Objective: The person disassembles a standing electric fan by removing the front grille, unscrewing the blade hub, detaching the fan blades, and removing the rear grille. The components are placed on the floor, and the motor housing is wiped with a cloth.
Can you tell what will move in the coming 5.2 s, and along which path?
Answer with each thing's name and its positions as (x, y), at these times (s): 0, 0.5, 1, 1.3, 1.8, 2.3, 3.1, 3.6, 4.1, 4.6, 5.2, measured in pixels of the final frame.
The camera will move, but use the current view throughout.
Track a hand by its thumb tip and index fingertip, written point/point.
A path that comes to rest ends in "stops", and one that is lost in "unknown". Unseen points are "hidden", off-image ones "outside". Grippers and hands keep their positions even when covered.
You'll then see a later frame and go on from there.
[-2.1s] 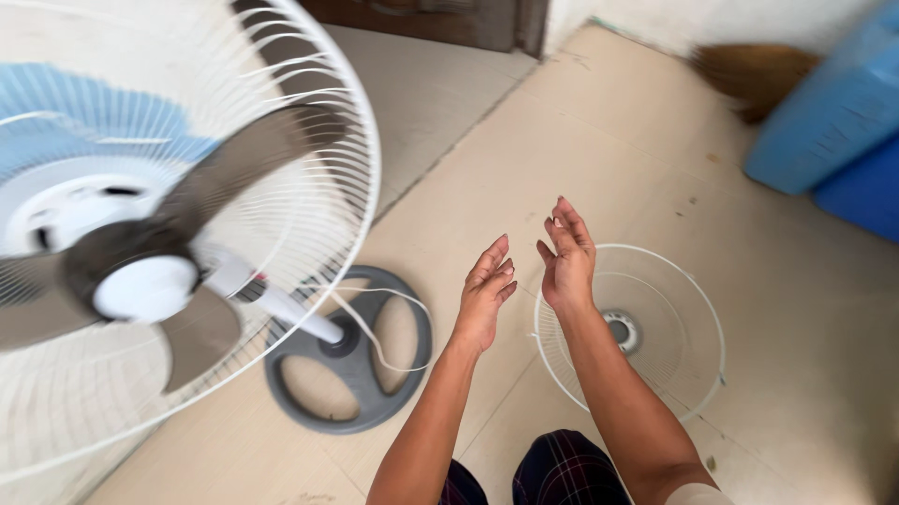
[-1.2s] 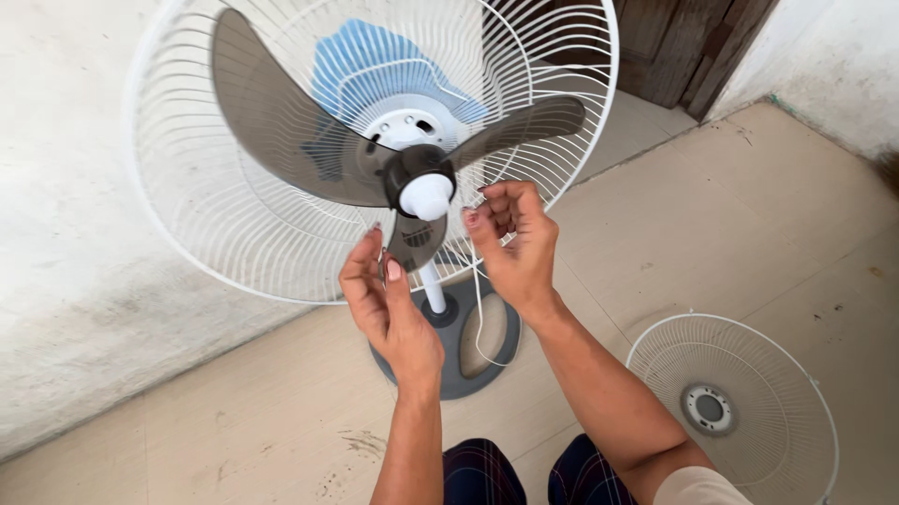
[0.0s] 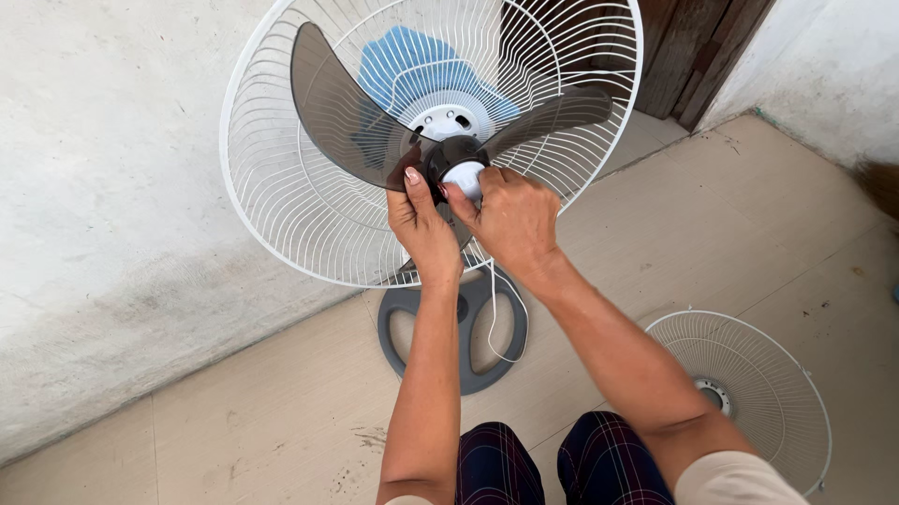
left hand: (411, 172)/(420, 151) (416, 171)/(421, 150) (413, 174)/(421, 150) (414, 172)/(423, 148) (422, 169)/(429, 150) (422, 173)/(426, 153) (431, 171)/(432, 148) (428, 173)/(432, 151) (427, 173)/(429, 147) (418, 176)/(429, 149) (419, 180)/(432, 154)
right hand: (447, 186)/(489, 198) (451, 190)/(492, 179) (446, 191)/(483, 174) (449, 195)/(491, 175) (456, 185)/(494, 177) (460, 173)/(482, 196) (468, 177)/(494, 187) (485, 170)/(500, 195) (477, 206)/(484, 178) (471, 202)/(499, 186) (481, 212)/(470, 170)

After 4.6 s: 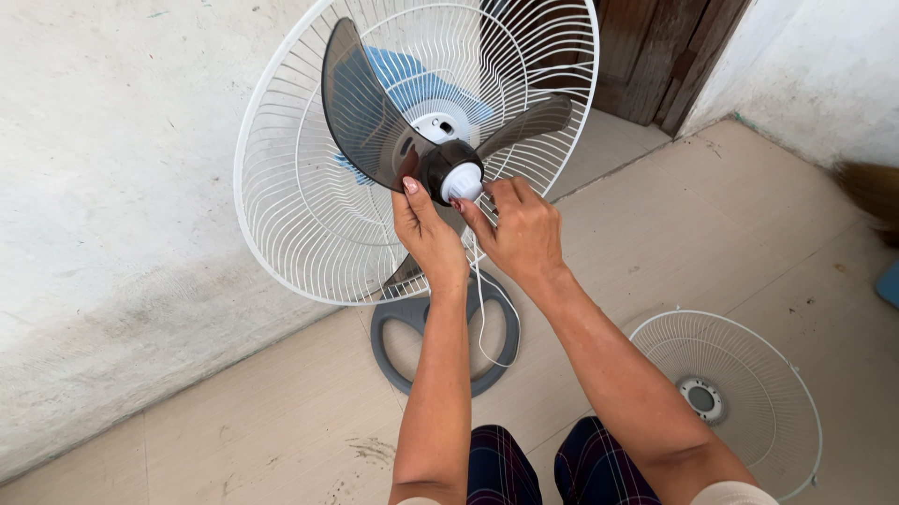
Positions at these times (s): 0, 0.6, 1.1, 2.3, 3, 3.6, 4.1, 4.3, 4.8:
right hand: (461, 204)/(488, 188) (471, 213)/(458, 172) (469, 221)/(482, 169) (475, 223)/(481, 181) (459, 211)/(472, 176) (464, 217)/(479, 204) (465, 211)/(469, 180) (459, 217)/(481, 181) (462, 217)/(490, 193)

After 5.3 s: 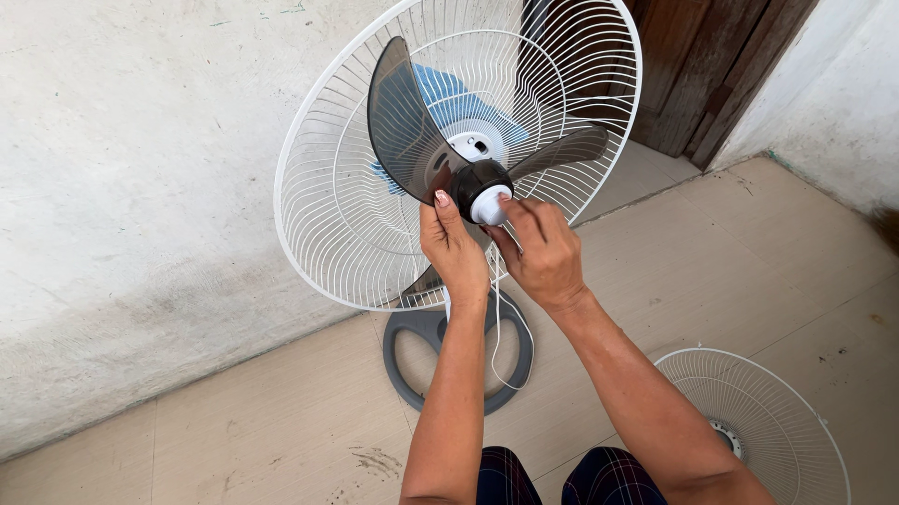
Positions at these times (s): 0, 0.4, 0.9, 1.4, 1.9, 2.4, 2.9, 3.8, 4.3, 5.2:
right hand: (492, 228)/(504, 199) (484, 212)/(516, 208) (484, 229)/(517, 191) (504, 218)/(492, 196) (487, 216)/(518, 210) (507, 227)/(488, 204) (492, 222)/(516, 200) (499, 230)/(531, 200) (493, 228)/(519, 211) (496, 228)/(512, 196)

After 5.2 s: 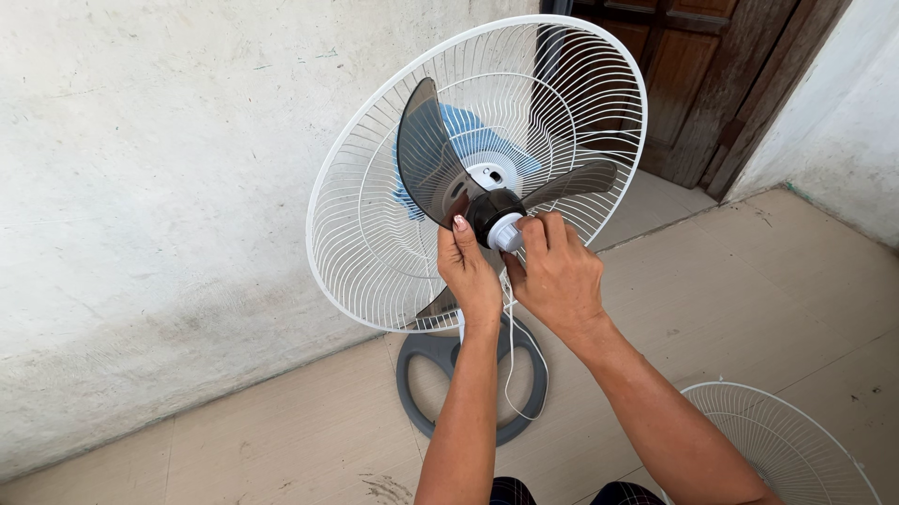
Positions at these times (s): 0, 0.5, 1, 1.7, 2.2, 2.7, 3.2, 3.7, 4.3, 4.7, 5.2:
white blade hub cap: (507, 233) (509, 233) (507, 235) (510, 235) (508, 236) (507, 237) (512, 235) (587, 253) (663, 309) (617, 376) (597, 422)
left hand: (459, 218)/(471, 200) (457, 220)/(468, 200) (459, 221)/(468, 200) (458, 221)/(469, 202) (456, 220)/(466, 199) (457, 219)/(468, 201) (461, 228)/(456, 204) (533, 329)/(510, 284) (606, 304)/(610, 292) (613, 333)/(613, 329) (590, 367)/(586, 374)
right hand: (509, 254)/(525, 224) (506, 243)/(532, 242) (507, 258)/(534, 228) (508, 245)/(533, 249) (497, 261)/(537, 228) (506, 256)/(533, 235) (512, 250)/(542, 240) (590, 264)/(618, 252) (669, 315)/(690, 303) (625, 375)/(636, 365) (606, 404)/(607, 388)

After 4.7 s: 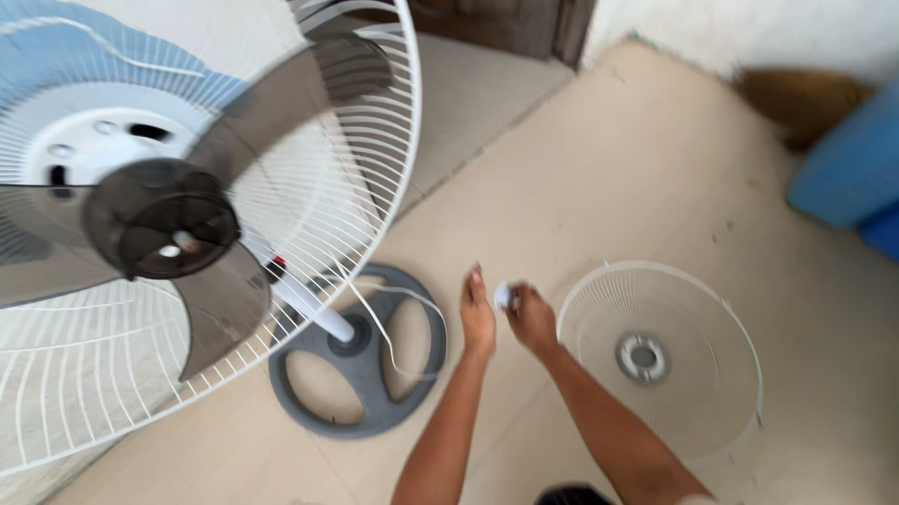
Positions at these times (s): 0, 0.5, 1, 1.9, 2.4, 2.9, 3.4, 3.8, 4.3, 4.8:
white blade hub cap: (504, 296) (496, 351) (495, 356) (507, 369) stops
dark translucent three-blade fan propeller: (162, 220) (162, 220) (162, 220) (162, 220) (162, 220) (162, 220) (162, 220) (162, 220) (110, 234) (129, 231)
left hand: (474, 271)/(477, 262) (469, 305)/(472, 309) (471, 317)/(472, 322) (479, 312)/(478, 315) (446, 293)/(443, 272) (405, 278)/(408, 239) (280, 318)/(271, 262) (91, 397)/(68, 349) outside (67, 332)/outside
right hand: (504, 304)/(512, 290) (487, 349)/(485, 331) (491, 358)/(488, 339) (496, 361)/(498, 339) (474, 282)/(480, 261) (452, 245)/(453, 220) (360, 252)/(350, 218) (209, 286)/(181, 243) (53, 316)/outside (123, 300)/(19, 185)

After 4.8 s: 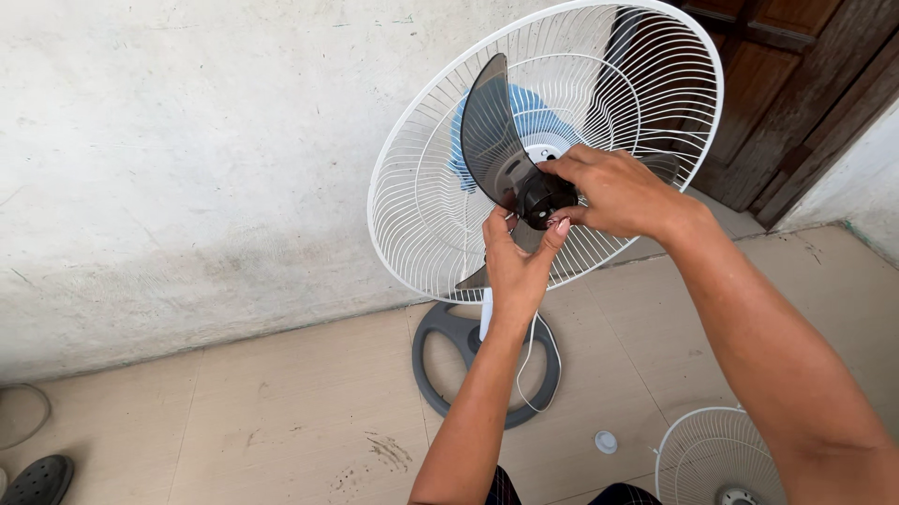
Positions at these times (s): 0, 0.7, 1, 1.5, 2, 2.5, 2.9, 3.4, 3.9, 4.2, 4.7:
dark translucent three-blade fan propeller: (542, 198) (541, 198) (540, 201) (541, 203) (543, 209) (558, 226) (577, 238) (695, 257) (853, 315) outside outside
left hand: (568, 223)/(514, 197) (579, 224)/(519, 191) (580, 225)/(534, 191) (579, 219)/(542, 199) (579, 220)/(544, 206) (593, 236)/(554, 216) (608, 251)/(577, 227) (720, 266)/(694, 231) (879, 317)/(859, 278) outside outside
right hand: (560, 223)/(548, 166) (559, 230)/(551, 180) (570, 228)/(550, 185) (567, 224)/(555, 180) (567, 224)/(554, 179) (580, 238)/(569, 196) (599, 261)/(592, 205) (719, 290)/(725, 227) (889, 356)/outside outside outside

